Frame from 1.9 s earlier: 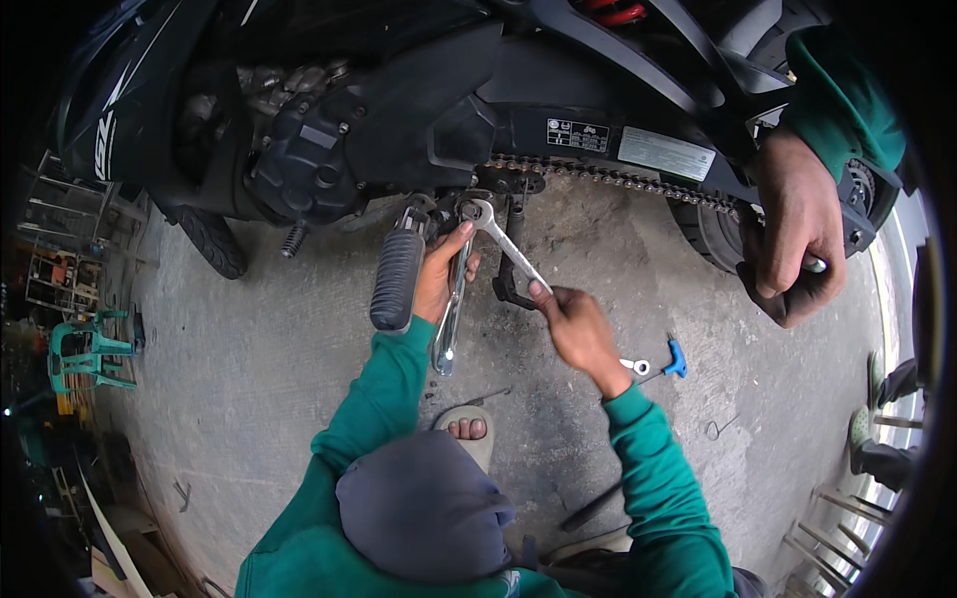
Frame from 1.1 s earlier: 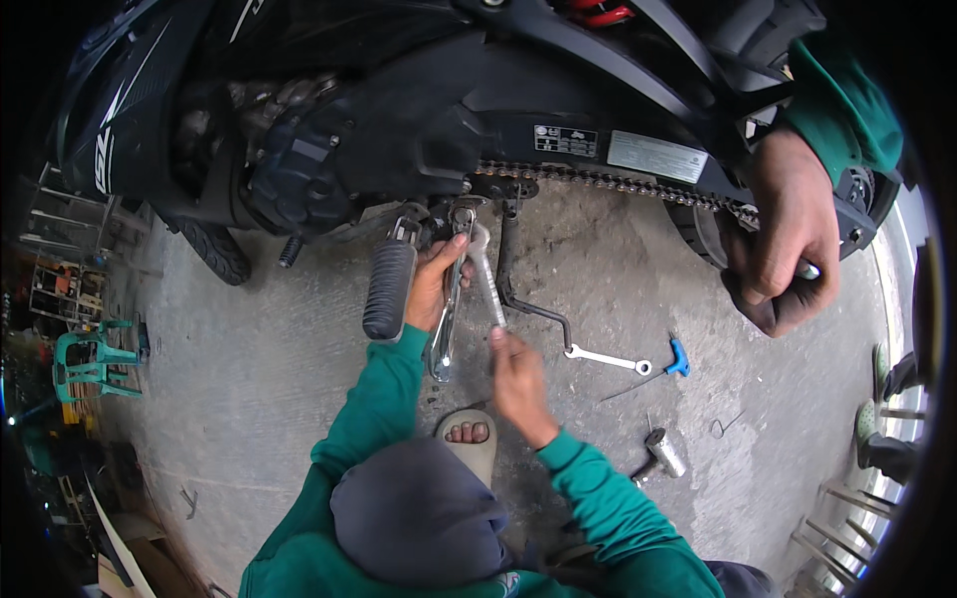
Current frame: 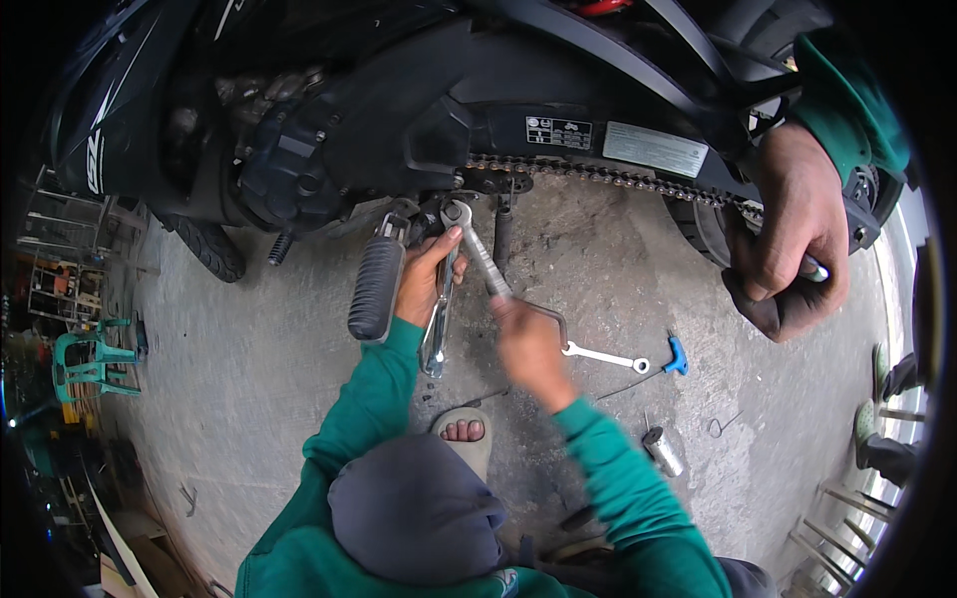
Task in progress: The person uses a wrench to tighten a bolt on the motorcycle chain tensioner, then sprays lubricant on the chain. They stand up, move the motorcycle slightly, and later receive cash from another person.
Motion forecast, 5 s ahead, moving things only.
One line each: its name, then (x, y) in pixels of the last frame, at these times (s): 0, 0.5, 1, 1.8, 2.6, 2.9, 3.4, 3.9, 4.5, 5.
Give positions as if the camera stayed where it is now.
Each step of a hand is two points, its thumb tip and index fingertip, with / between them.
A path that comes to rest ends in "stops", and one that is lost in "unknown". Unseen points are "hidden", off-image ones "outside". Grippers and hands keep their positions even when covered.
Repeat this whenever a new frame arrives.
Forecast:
large silver combination wrench: (481, 259) (504, 249) (497, 238) (504, 248) (505, 265) (504, 260) (499, 232) (482, 277) (501, 229) (502, 230)
right hand: (496, 296)/(506, 317) (526, 289)/(541, 326) (538, 269)/(557, 295) (533, 278)/(557, 306) (520, 303)/(533, 344) (540, 284)/(562, 311) (541, 258)/(572, 286) (505, 315)/(518, 347) (544, 244)/(571, 264) (548, 243)/(573, 264)

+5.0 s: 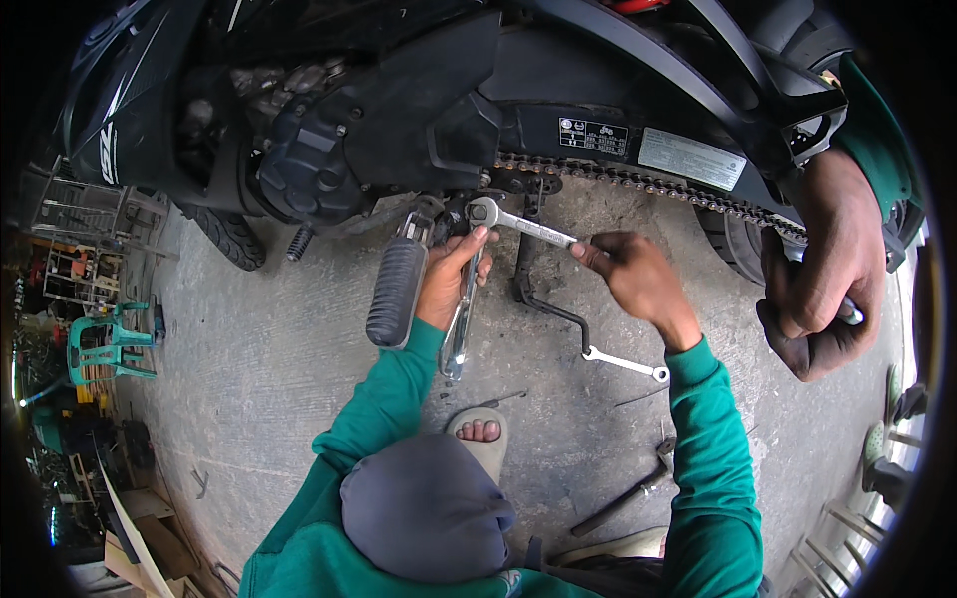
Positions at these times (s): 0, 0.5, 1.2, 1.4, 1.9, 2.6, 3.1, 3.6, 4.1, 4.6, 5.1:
large silver combination wrench: (532, 230) (479, 275) (540, 239) (546, 240) (535, 241) (487, 271) (547, 249) (551, 231) (535, 239) (491, 267) (484, 270)
left hand: (482, 229)/(491, 231) (482, 226)/(491, 242) (452, 211)/(484, 217) (452, 211)/(488, 217) (468, 220)/(495, 222) (468, 231)/(488, 227) (473, 251)/(489, 257) (465, 285)/(492, 318) (453, 285)/(477, 316) (450, 293)/(470, 303) (430, 240)/(442, 227)
right hand: (579, 247)/(603, 269) (474, 311)/(469, 325) (576, 276)/(590, 297) (584, 271)/(600, 288) (568, 264)/(587, 285) (484, 314)/(479, 331) (567, 294)/(574, 315) (592, 255)/(609, 266) (572, 265)/(588, 276) (503, 310)/(507, 327) (497, 312)/(494, 325)

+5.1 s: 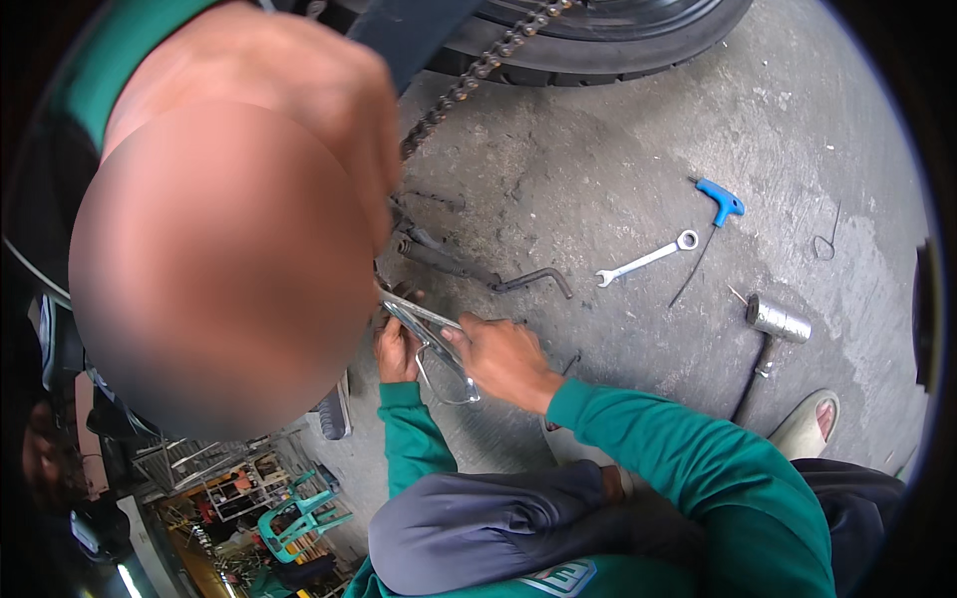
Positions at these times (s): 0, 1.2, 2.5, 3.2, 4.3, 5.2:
large silver combination wrench: (423, 312) (447, 292) (423, 262) (398, 253) (419, 272) (421, 317)
left hand: (398, 310)/(404, 290) (368, 325)/(384, 293) (405, 313)/(405, 285) (410, 303)/(414, 275) (393, 304)/(407, 295) (365, 320)/(395, 306)
right hand: (456, 335)/(475, 340) (492, 319)/(507, 325) (459, 264)/(501, 248) (418, 239)/(469, 213) (457, 269)/(474, 235) (464, 345)/(479, 345)

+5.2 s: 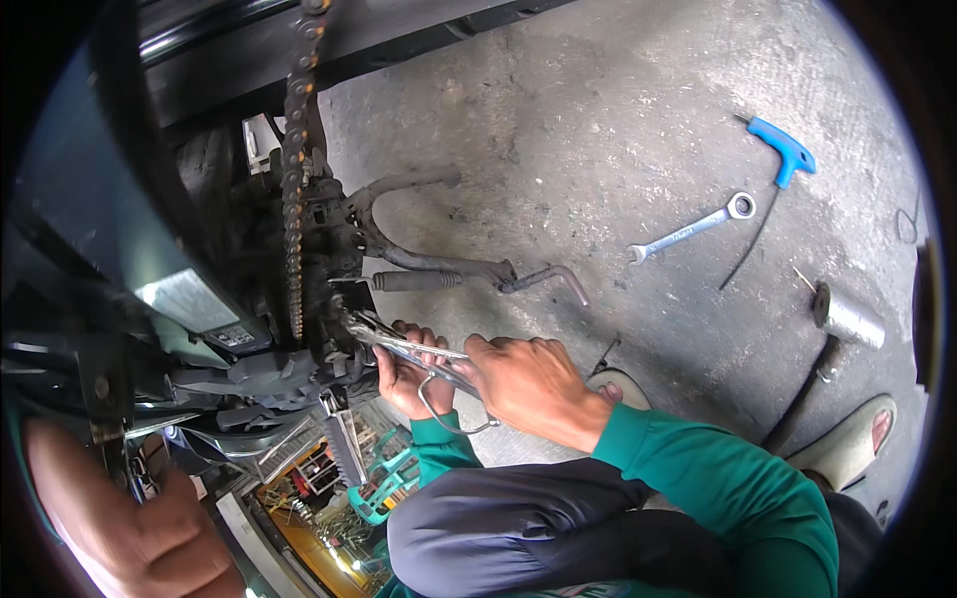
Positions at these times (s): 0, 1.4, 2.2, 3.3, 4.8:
large silver combination wrench: (419, 347) (411, 321) (381, 306) (441, 326) (433, 316)
left hand: (371, 347)/(398, 323) (386, 339)/(402, 323) (395, 317)/(412, 284) (384, 322)/(409, 307) (396, 311)/(422, 298)
right hand: (470, 370)/(489, 362) (465, 325)/(489, 313) (392, 304)/(418, 259) (471, 351)/(496, 344) (466, 340)/(500, 342)

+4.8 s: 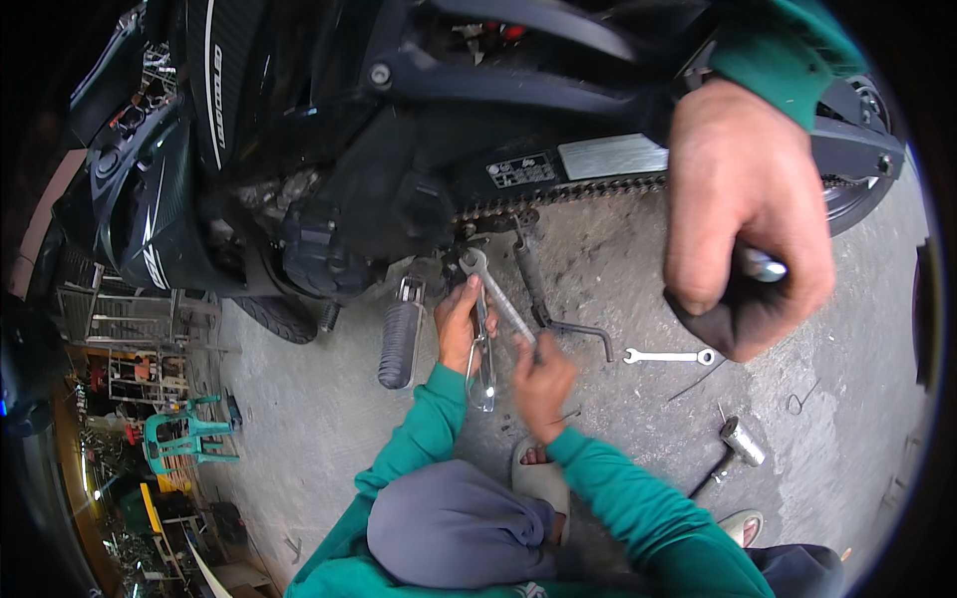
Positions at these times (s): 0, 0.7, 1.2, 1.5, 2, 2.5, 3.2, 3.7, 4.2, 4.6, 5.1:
large silver combination wrench: (501, 302) (527, 275) (519, 264) (517, 264) (516, 280) (497, 299) (545, 287) (514, 266) (517, 271) (512, 295) (499, 290)
right hand: (519, 333)/(533, 353) (561, 292)/(583, 301) (556, 270)/(593, 277) (549, 273)/(585, 295) (547, 297)/(567, 323) (511, 330)/(512, 350) (565, 318)/(571, 331) (546, 274)/(577, 279) (548, 284)/(576, 298) (530, 324)/(540, 342) (500, 324)/(491, 336)

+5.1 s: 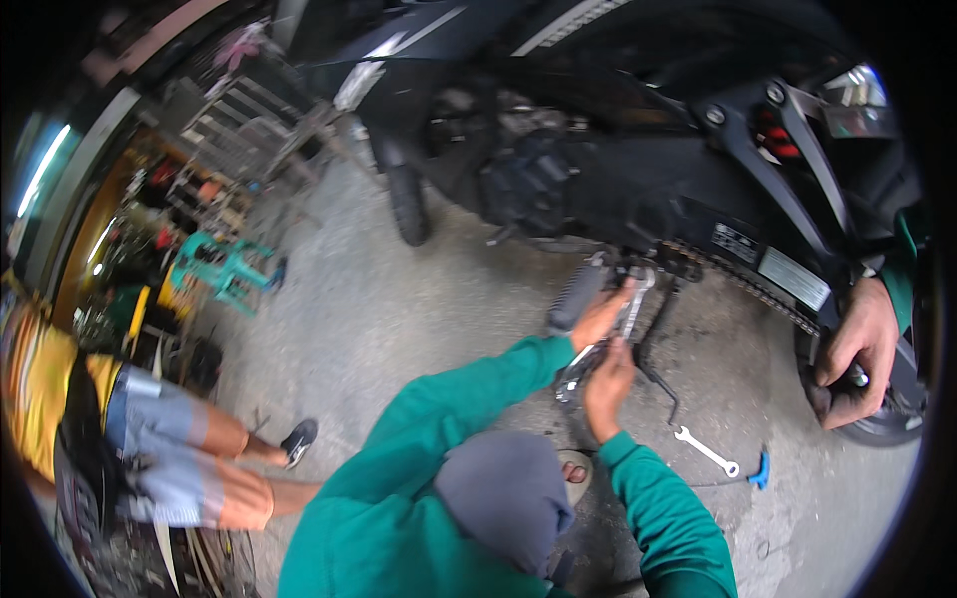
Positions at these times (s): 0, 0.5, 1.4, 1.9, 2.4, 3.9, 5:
large silver combination wrench: (632, 311) (719, 350) (669, 463) (643, 508) stops
small silver wrench: hidden hidden (527, 371) (645, 474) (695, 487) stops
blue lubricant spray can: hidden hidden hidden (366, 585) (362, 585) (674, 437) (669, 370)
left hand: (630, 282)/(628, 295) (663, 291)/(660, 316) (542, 366)/(544, 374) (628, 471)/(618, 463) (387, 556)/(381, 572) (609, 428)/(575, 374) (582, 382)/(580, 375)
right hand: (618, 338)/(600, 343) (706, 384)/(689, 410) (690, 481)/(700, 481) (680, 538)/(686, 511) (689, 505)/(699, 499) (677, 415)/(714, 338) (638, 339)/(675, 302)

